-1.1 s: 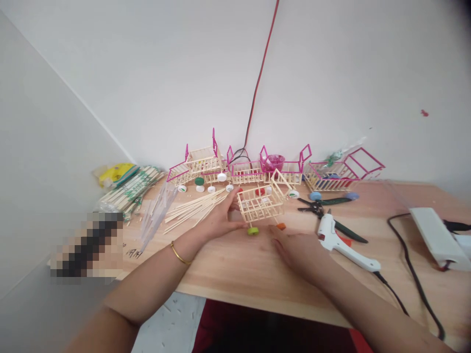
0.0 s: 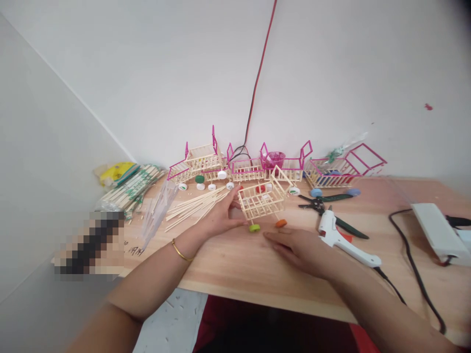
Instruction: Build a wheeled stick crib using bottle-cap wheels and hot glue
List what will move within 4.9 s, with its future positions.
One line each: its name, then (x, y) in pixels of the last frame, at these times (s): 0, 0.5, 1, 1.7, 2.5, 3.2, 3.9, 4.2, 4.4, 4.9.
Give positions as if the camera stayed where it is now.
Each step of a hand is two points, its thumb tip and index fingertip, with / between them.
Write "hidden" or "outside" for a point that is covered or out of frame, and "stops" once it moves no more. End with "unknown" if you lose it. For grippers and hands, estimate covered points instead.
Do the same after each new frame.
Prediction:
left hand: (248, 225)/(241, 185) (248, 224)/(241, 184) (248, 224)/(241, 184) (247, 223)/(241, 184) (247, 225)/(243, 185) (247, 225)/(239, 183) (251, 227)/(236, 182) (255, 229)/(238, 181) (256, 232)/(243, 184) (253, 227)/(237, 181)
right hand: (276, 244)/(263, 236) (268, 237)/(268, 242) (270, 237)/(270, 242) (271, 237)/(272, 242) (287, 217)/(278, 213) (227, 307)/(223, 305) (293, 206)/(289, 210) (256, 235)/(256, 229) (256, 232)/(259, 238) (255, 262)/(245, 267)

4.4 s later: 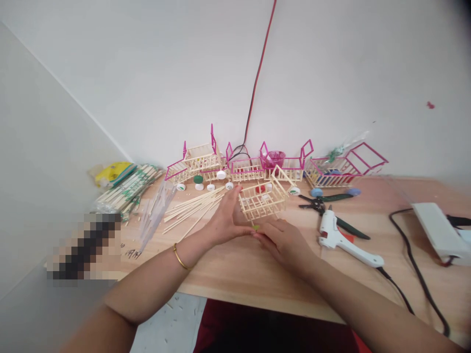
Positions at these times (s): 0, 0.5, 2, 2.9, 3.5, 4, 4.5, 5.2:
unpainted stick crib with green, orange and white bottle-cap wheels: (263, 201) (262, 202) (265, 201) (269, 207) (270, 213) (265, 209) (270, 213) (268, 212)
left hand: (256, 233)/(243, 185) (253, 228)/(236, 181) (256, 235)/(238, 184) (253, 240)/(244, 188) (253, 241)/(247, 189) (252, 241)/(251, 194) (252, 244)/(245, 187) (257, 246)/(244, 186)
right hand: (257, 233)/(260, 239) (256, 265)/(246, 270) (276, 218)/(278, 208) (283, 223)/(272, 210) (278, 230)/(268, 212) (286, 225)/(272, 213) (284, 216)/(277, 221) (280, 218)/(278, 219)

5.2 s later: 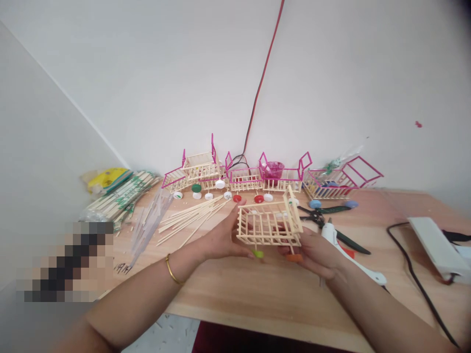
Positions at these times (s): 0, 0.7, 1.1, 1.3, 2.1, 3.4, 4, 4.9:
unpainted stick crib with green, orange and white bottle-cap wheels: (269, 225) (264, 239) (263, 239) (262, 243) (255, 250) (265, 225) (268, 223) (264, 224)
left hand: (257, 261)/(244, 196) (243, 222)/(241, 207) (247, 228)/(248, 227) (252, 231)/(253, 229) (256, 236)/(255, 233) (252, 244)/(237, 196) (253, 253)/(247, 201) (246, 258)/(236, 194)
right hand: (281, 232)/(279, 232) (282, 230)/(276, 235) (279, 230)/(271, 236) (276, 234)/(267, 236) (270, 241)/(261, 243) (280, 225)/(276, 227) (277, 230)/(276, 231) (285, 251)/(277, 220)

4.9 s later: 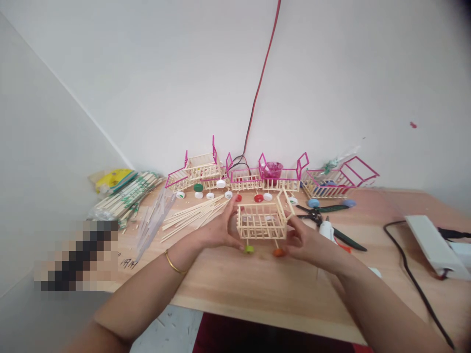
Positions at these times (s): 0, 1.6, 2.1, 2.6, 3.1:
left hand: (245, 254)/(237, 193) (247, 243)/(240, 194) (245, 245)/(238, 192) (246, 230)/(233, 185) (239, 246)/(230, 190)
right hand: (283, 247)/(276, 218) (271, 238)/(271, 214) (271, 238)/(270, 211) (277, 259)/(273, 212) (273, 259)/(276, 207)

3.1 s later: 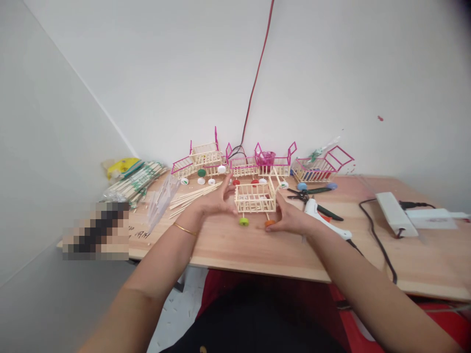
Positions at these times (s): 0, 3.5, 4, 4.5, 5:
unpainted stick crib with green, orange and white bottle-cap wheels: (255, 198) (259, 188) (255, 195) stops
left hand: (239, 215)/(230, 174) (241, 218)/(243, 180) (239, 223)/(247, 188) unknown
right hand: (267, 228)/(270, 187) (262, 218)/(268, 190) (262, 225)/(268, 186) (262, 226)/(265, 185) (264, 217)/(261, 193)

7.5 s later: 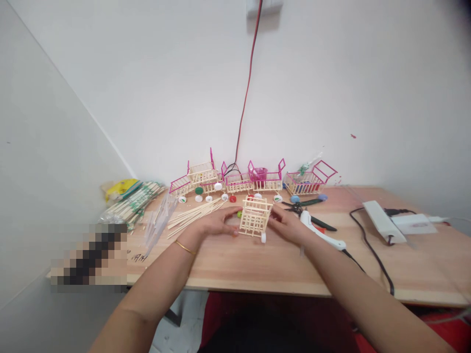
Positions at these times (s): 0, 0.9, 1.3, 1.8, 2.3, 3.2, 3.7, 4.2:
right hand: (265, 218)/(262, 215) (264, 225)/(267, 219) (263, 228)/(270, 221) (267, 217)/(269, 208) (272, 211)/(268, 212) (284, 200)/(283, 202) (236, 298)/(245, 294) (263, 206)/(258, 198)

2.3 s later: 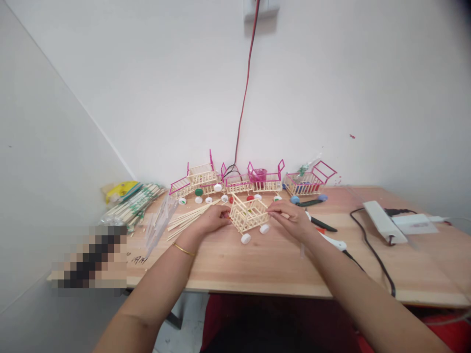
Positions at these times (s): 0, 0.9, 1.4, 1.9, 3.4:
left hand: (230, 222)/(233, 220) (228, 212)/(231, 211) (231, 204)/(228, 204) unknown
right hand: (272, 212)/(268, 213) (283, 201)/(283, 203) (235, 300)/(245, 296) (262, 207)/(258, 200) (259, 228)/(254, 208)

